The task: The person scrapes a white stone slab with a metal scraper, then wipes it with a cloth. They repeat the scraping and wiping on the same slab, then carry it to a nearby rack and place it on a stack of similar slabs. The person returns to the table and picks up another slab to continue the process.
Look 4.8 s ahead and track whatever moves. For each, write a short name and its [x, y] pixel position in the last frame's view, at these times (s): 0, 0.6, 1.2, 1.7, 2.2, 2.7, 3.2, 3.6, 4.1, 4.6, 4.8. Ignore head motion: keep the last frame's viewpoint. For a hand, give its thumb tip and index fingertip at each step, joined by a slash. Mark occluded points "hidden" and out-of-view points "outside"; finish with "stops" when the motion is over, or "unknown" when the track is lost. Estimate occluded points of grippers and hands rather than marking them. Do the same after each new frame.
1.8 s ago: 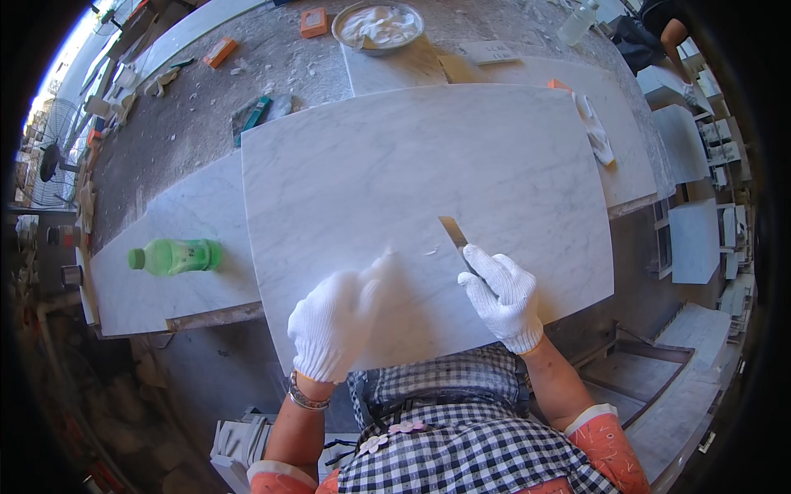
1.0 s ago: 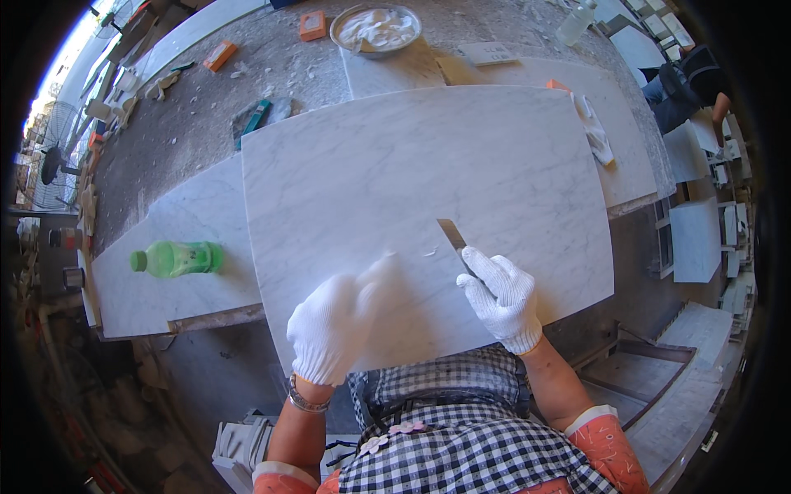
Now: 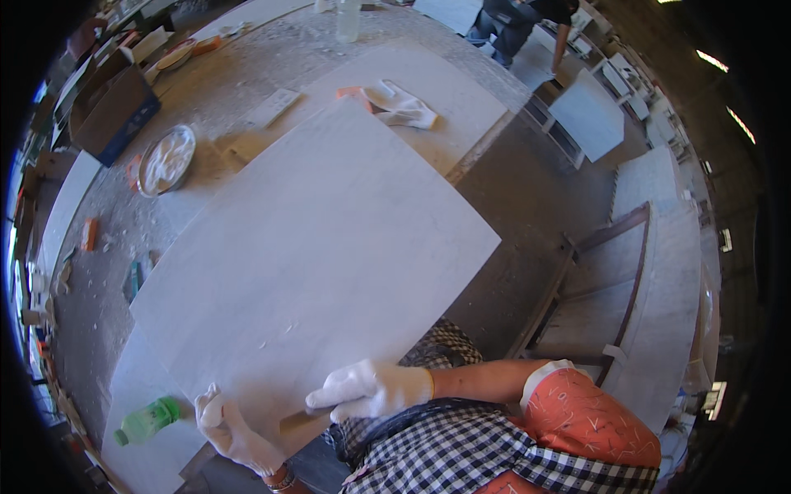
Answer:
metal scraper blade: [303, 419] [328, 327] [404, 172] [349, 152] [359, 147] [353, 147] [348, 147] [349, 149] [349, 157] [289, 370] [323, 232]
small white glue bottle: [213, 401] [212, 402] [201, 403] [168, 269] [180, 214] stops
left hand: [227, 406]/[218, 400] [217, 405]/[216, 400] [214, 399]/[202, 392] [186, 262]/[174, 253] [204, 210]/[187, 201] [160, 307]/[137, 301] [286, 360]/[220, 333] [312, 345]/[238, 312] [326, 348]/[283, 310] [202, 374]/[170, 364] [204, 374]/[171, 364]
right hand: [340, 419]/[310, 401] [360, 346]/[342, 317] [400, 177]/[394, 161] [361, 173]/[352, 158] [372, 164]/[365, 171] [366, 166]/[361, 173] [361, 165]/[351, 160] [359, 169]/[349, 157] [354, 175]/[344, 161] [322, 365]/[298, 351] [326, 241]/[314, 227]

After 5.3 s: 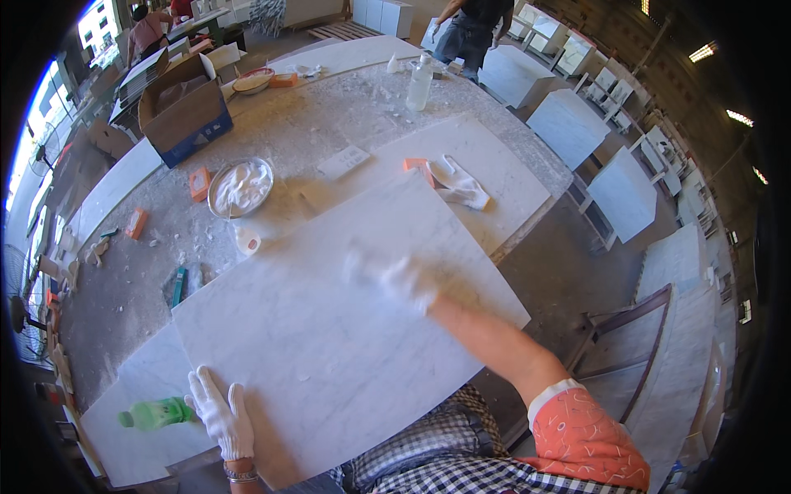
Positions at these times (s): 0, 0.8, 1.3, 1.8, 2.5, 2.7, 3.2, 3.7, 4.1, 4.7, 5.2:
metal scraper blade: [358, 252] [356, 243] [294, 337] [325, 303] [369, 254] [366, 253] [367, 259] [373, 250] [371, 255] [410, 264] [407, 277]
left hand: [231, 388]/[198, 370] [232, 387]/[198, 369] [242, 380]/[202, 363] [244, 376]/[205, 360] [370, 387]/[308, 358] [338, 378]/[277, 359] [327, 374]/[268, 357] [320, 439]/[267, 423] [262, 468]/[228, 464] [290, 382]/[246, 354] [329, 386]/[287, 343]
right hand: [369, 257]/[370, 247] [357, 273]/[352, 258] [321, 349]/[311, 328] [327, 365]/[314, 344] [379, 280]/[371, 263] [381, 278]/[371, 260] [382, 282]/[373, 269] [388, 276]/[377, 259] [383, 283]/[374, 270] [419, 289]/[410, 275] [418, 303]/[409, 284]

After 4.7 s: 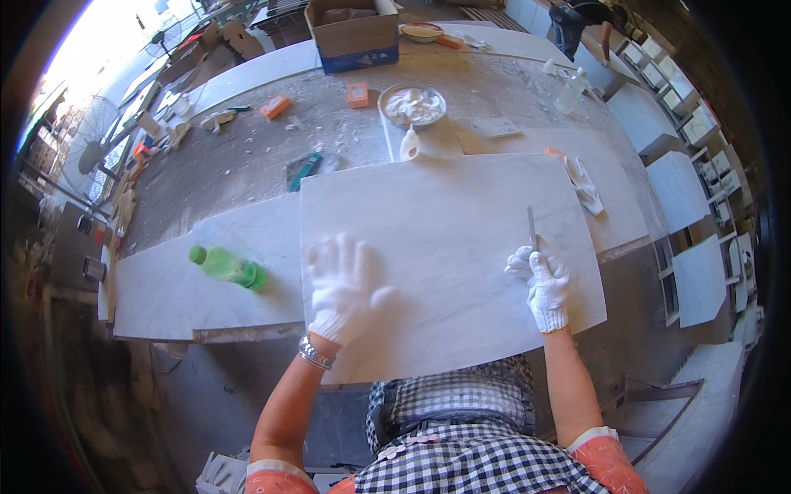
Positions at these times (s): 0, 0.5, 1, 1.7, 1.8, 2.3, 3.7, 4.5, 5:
metal scraper blade: [533, 228] [528, 237] [522, 242] [550, 247] [552, 253] [468, 270] [432, 130] [495, 248] [510, 249]
small white glue bottle: [410, 146] [410, 146] [410, 146] [410, 146] [410, 146] [410, 146] [402, 147] [387, 218] [387, 258]
left hand: [386, 288]/[357, 247] [424, 304]/[406, 249] [406, 289]/[393, 248] [499, 329]/[504, 284] [513, 344]/[516, 305] [471, 274]/[470, 277] [410, 152]/[401, 148] [389, 233]/[385, 218] [388, 274]/[385, 253]
right hand: [533, 252]/[528, 238] [530, 262]/[526, 244] [524, 265]/[523, 246] [548, 270]/[540, 261] [549, 278]/[546, 265] [485, 305]/[487, 274] [445, 137]/[440, 135] [514, 261]/[507, 249] [520, 268]/[520, 252]

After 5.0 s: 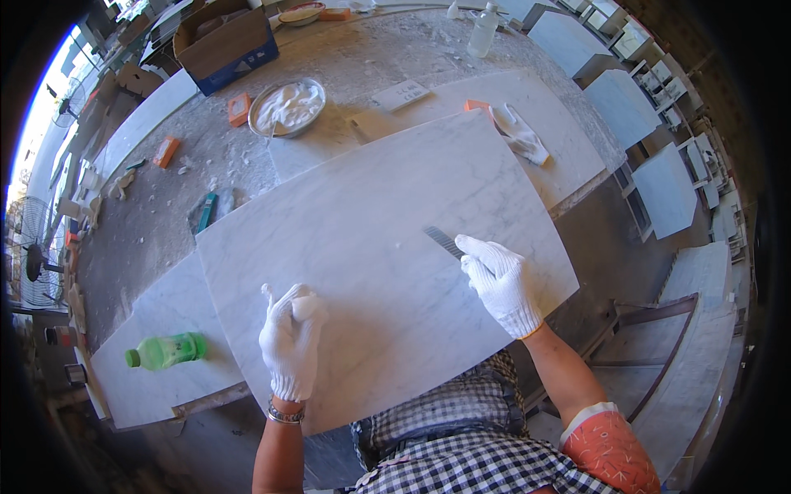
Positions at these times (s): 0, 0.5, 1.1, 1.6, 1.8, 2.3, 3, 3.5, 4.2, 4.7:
metal scraper blade: [444, 242] [412, 260] [411, 263] [413, 262] [435, 248] stops
small white glue bottle: [300, 303] [366, 277] [371, 275] [379, 271] [378, 270] [380, 269] [380, 270] [284, 214] [291, 157] [288, 165]
left hand: [312, 312]/[302, 290] [356, 297]/[346, 281] [367, 295]/[352, 282] [369, 290]/[355, 281] [374, 289]/[359, 280] [370, 287]/[357, 279] [375, 286]/[356, 280] [286, 233]/[278, 221] [303, 168]/[286, 157] [289, 161]/[279, 150]
right hand: [461, 262]/[456, 242] [432, 295]/[432, 269] [426, 298]/[425, 270] [431, 296]/[431, 269] [445, 283]/[449, 256] stops

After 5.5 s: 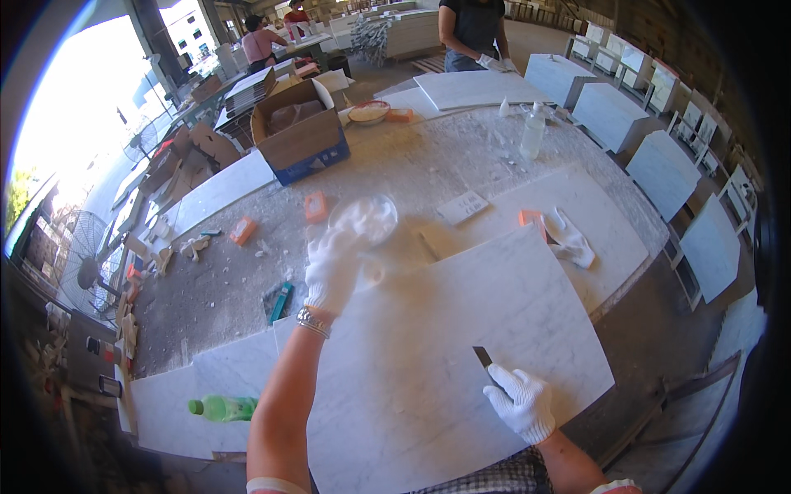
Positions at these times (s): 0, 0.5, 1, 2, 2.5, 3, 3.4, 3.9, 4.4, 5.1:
metal scraper blade: [484, 359] [485, 360] [485, 356] [505, 373] [443, 442] [448, 415] [427, 403] [425, 404] [412, 401] [488, 377]
left hand: [357, 257]/[362, 243] [315, 218]/[319, 209] [313, 310]/[295, 287] [472, 452]/[466, 409] [460, 455]/[456, 450] [319, 397]/[296, 377] [332, 402]/[299, 376] [332, 404]/[298, 377] [331, 402]/[298, 375] [388, 411]/[351, 378]
right hand: [488, 389]/[493, 370] [489, 390]/[494, 369] [490, 386]/[496, 366] [512, 408]/[517, 385] [462, 466]/[455, 439] [465, 420]/[461, 414] [440, 421]/[438, 400] [437, 424]/[433, 400] [424, 424]/[422, 400] [495, 398]/[494, 374]

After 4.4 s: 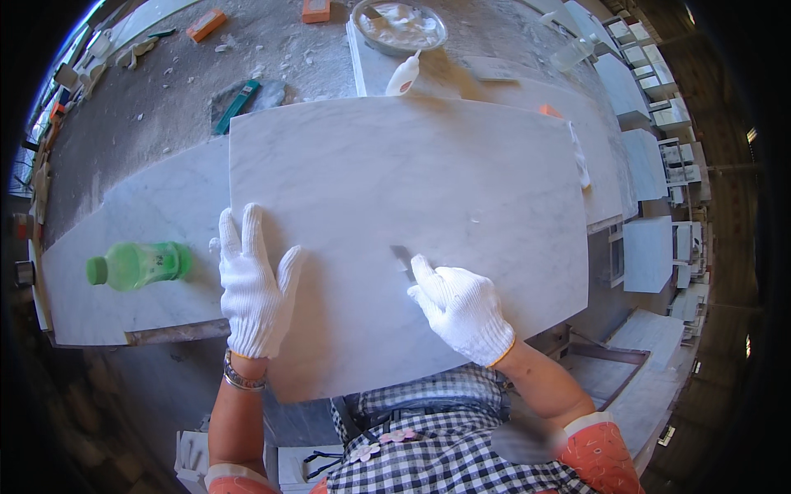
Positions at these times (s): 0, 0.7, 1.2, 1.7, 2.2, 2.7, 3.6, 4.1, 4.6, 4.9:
metal scraper blade: [404, 262] [492, 253] [462, 270] [451, 262] [471, 255] [511, 268] [524, 270] stops
left hand: [289, 251]/[249, 207] [368, 271]/[328, 218] [367, 278]/[344, 223] unknown
right hand: [414, 296]/[418, 263] [494, 280]/[499, 251] [472, 298]/[477, 271] [462, 284]/[464, 255] [481, 285]/[481, 257] [511, 301]/[520, 268] [519, 295]/[540, 260] [516, 292]/[533, 263] stops

